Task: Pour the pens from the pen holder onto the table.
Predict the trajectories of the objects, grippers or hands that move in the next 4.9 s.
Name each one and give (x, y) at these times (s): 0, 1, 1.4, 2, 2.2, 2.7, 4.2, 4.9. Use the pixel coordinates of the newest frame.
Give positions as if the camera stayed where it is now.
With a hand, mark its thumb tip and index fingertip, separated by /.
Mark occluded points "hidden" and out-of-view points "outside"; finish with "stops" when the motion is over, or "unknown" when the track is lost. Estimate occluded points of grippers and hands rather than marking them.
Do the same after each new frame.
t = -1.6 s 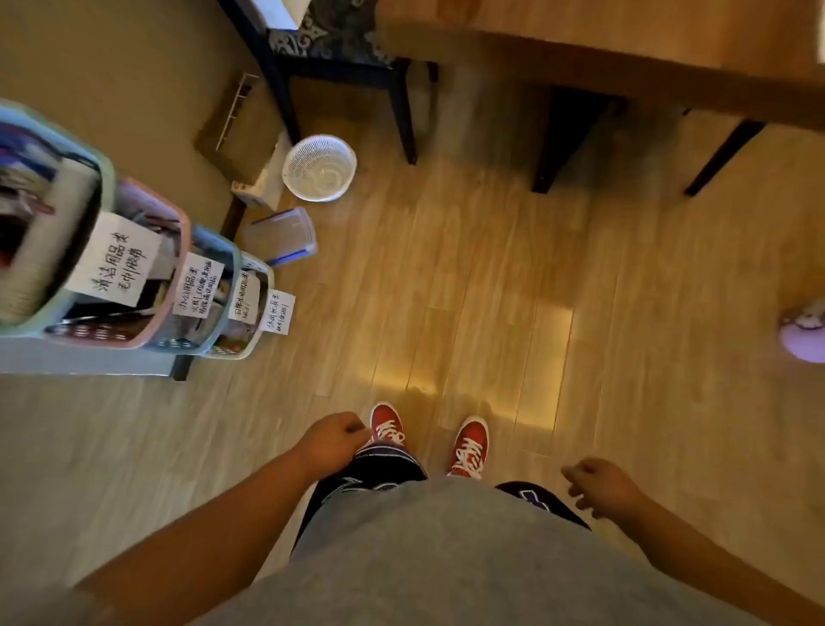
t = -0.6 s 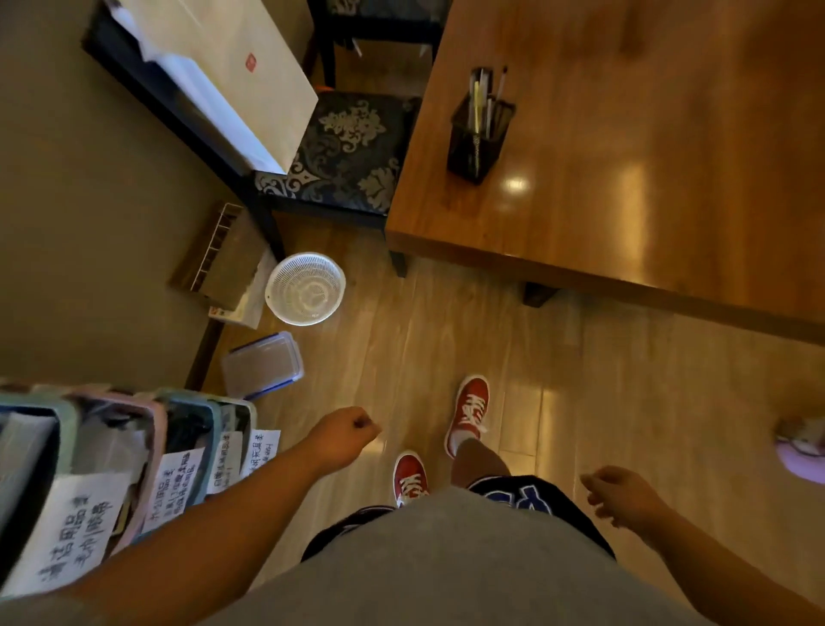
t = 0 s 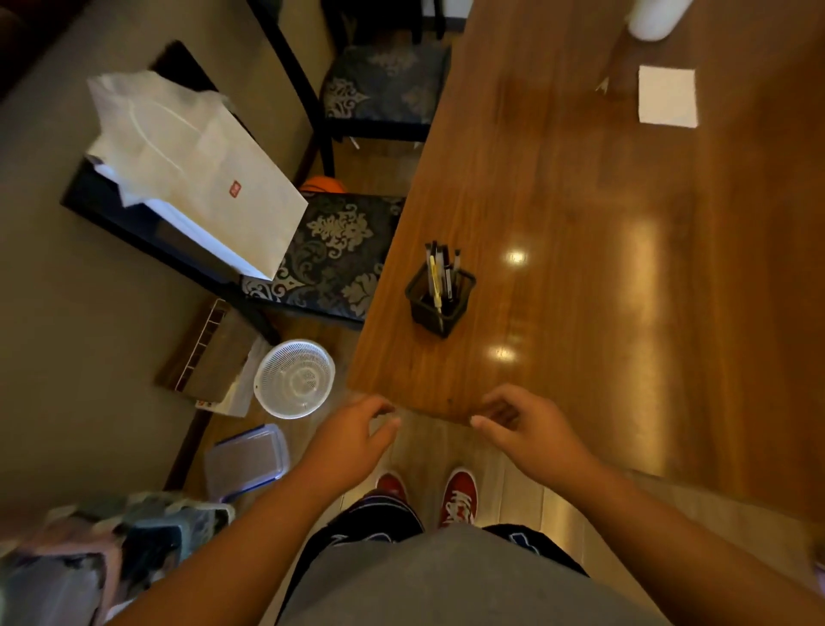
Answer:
black mesh pen holder: (440, 301) (464, 289) (523, 302) (545, 313) (547, 314) (555, 303) (522, 338) (447, 313)
bunch of assorted pens: (440, 275) (465, 261) (532, 262) (541, 270) (543, 272) (547, 262) (530, 273) (530, 273)
left hand: (397, 417)/(397, 407) (417, 328)/(425, 279) (446, 320)/(456, 266) (454, 317)/(466, 257) (455, 316)/(467, 255) (454, 316)/(466, 256) (433, 334)/(436, 288) (398, 346)/(401, 303)
right hand: (471, 422)/(476, 407) (437, 291)/(470, 253) (498, 280)/(537, 256) (521, 280)/(568, 275) (523, 278)/(570, 277) (527, 266)/(576, 261) (499, 309)/(536, 297) (434, 328)/(455, 271)

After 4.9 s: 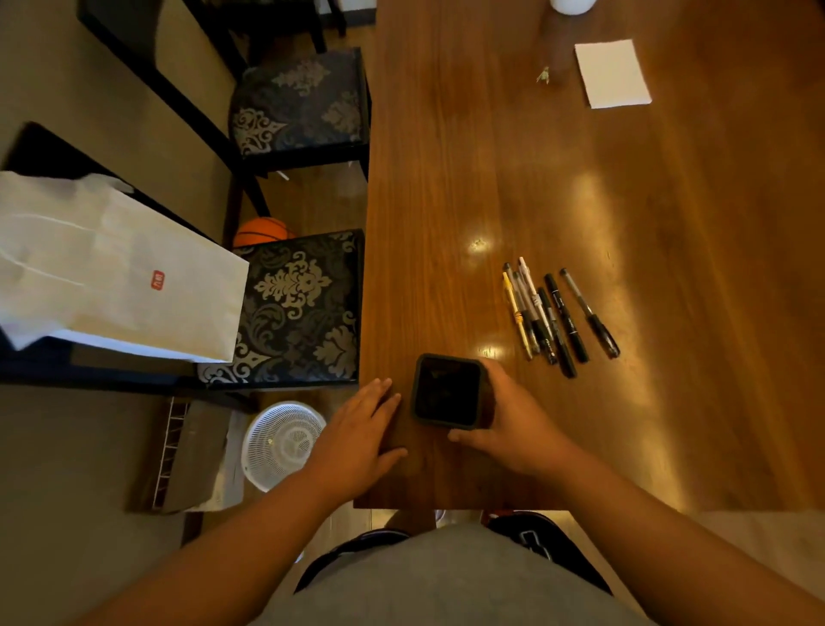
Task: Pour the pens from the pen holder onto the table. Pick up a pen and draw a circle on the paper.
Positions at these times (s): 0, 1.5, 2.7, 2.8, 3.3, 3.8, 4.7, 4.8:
black mesh pen holder: (452, 391) (412, 394) stops
clear pen with black cap: (590, 314) (753, 504) outside outside outside outside outside outside
left hand: (407, 448)/(396, 391) (605, 476)/(595, 453) outside outside outside outside outside outside
right hand: (450, 435)/(457, 362) (685, 511)/(685, 506) outside outside outside outside outside outside

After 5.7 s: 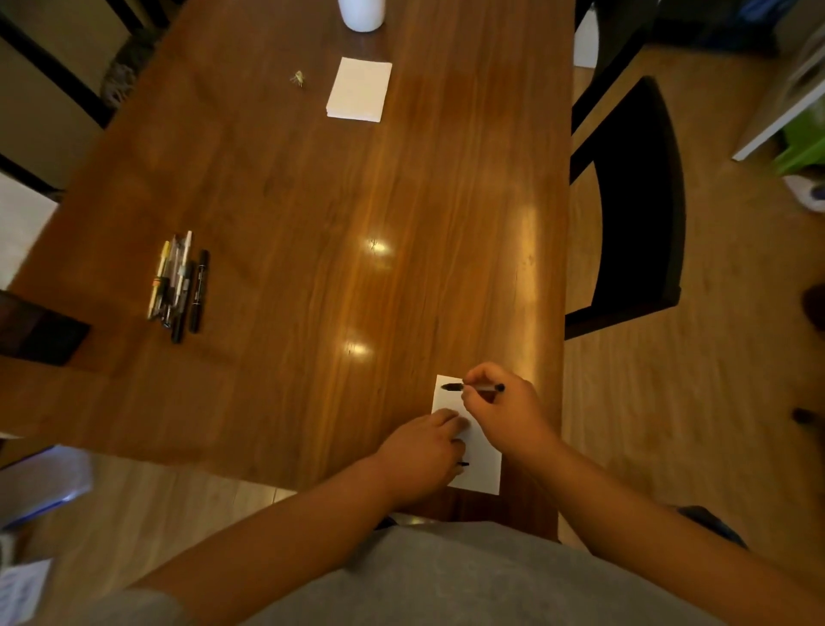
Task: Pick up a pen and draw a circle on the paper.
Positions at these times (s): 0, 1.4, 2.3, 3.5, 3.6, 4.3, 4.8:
clear pen with black cap: (473, 387) (489, 382) (500, 387) (526, 396) (528, 399) (532, 399) (550, 404)
left hand: (464, 458)/(462, 441) (471, 460)/(466, 439) (478, 462)/(476, 447) (492, 467)/(486, 451) stops
right hand: (463, 386)/(461, 381) (479, 383)/(477, 379) (490, 386)/(487, 382) (514, 394)/(512, 390) (516, 397)/(514, 393) (519, 395)/(517, 393) (536, 400)/(534, 400)

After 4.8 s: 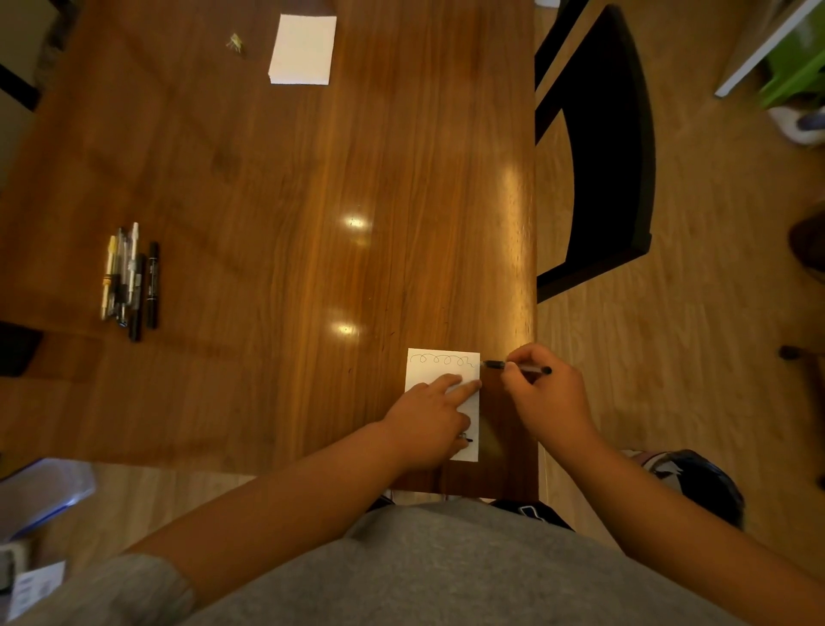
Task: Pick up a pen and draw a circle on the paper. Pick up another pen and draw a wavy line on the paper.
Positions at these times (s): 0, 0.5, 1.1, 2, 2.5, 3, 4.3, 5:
clear pen with black cap: (517, 367) (537, 367) (522, 357) (462, 282) (456, 291) (472, 290) stops
black marker pen: (152, 285) (152, 285) (152, 285) (152, 285) (152, 285) (152, 285) (152, 285) (165, 303)
left hand: (470, 437)/(462, 424) (464, 397)/(459, 393) (475, 383)/(473, 391) (431, 422)/(427, 381) (425, 431)/(417, 388) (401, 413)/(395, 403) (111, 395)/(116, 354) (110, 391)/(113, 349)
right hand: (505, 364)/(502, 364) (537, 357)/(525, 372) (522, 343)/(506, 361) (458, 302)/(471, 306) (463, 305)/(475, 307) (480, 346)/(487, 339) (147, 281)/(157, 287) (150, 290)/(165, 293)

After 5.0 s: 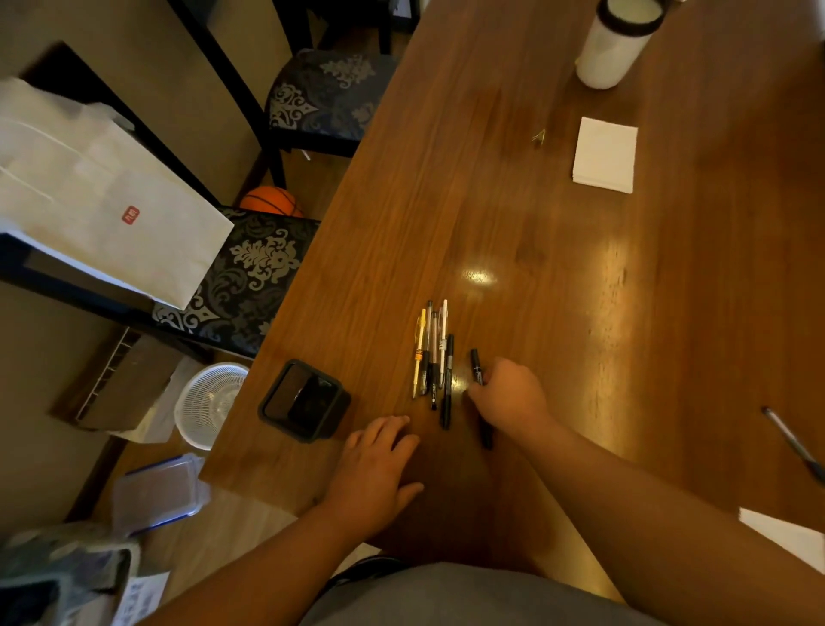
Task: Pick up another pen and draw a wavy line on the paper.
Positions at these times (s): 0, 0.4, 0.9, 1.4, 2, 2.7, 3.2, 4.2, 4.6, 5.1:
black marker pen: (481, 398) (496, 468) (671, 562) outside outside outside outside outside outside outside
left hand: (423, 483)/(420, 433) (476, 497)/(473, 475) (639, 574)/(639, 539) outside outside outside/(781, 613) outside/(777, 612) stops
right hand: (469, 381)/(482, 387) (499, 458)/(508, 463) (677, 550)/(663, 557) outside outside outside (821, 574)/outside outside outside outside

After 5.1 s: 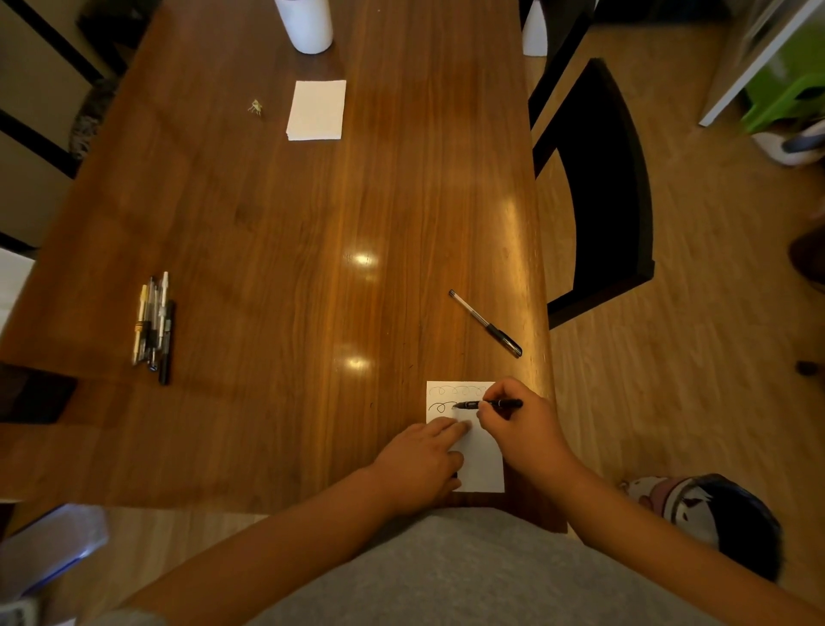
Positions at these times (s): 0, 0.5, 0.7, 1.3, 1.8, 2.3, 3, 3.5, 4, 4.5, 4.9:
black marker pen: (489, 405) (509, 410) (508, 414) (522, 408) (520, 405) (535, 413) (551, 418) (536, 420) (517, 393) (479, 342) (468, 331)
left hand: (460, 475)/(458, 453) (464, 475)/(459, 455) (466, 475)/(459, 454) (469, 474)/(464, 452) (469, 472)/(464, 452) (470, 472)/(464, 451) (482, 445)/(471, 429) (508, 441)/(494, 423) (492, 424)/(492, 442) (434, 410)/(420, 376) (399, 424)/(389, 373)
right hand: (480, 404)/(485, 401) (500, 409)/(503, 406) (498, 414)/(501, 410) (512, 406)/(513, 405) (509, 402)/(511, 401) (524, 411)/(525, 409) (550, 412)/(544, 414) (537, 412)/(528, 417) (511, 384)/(503, 399) (461, 346)/(475, 347) (462, 348)/(474, 340)

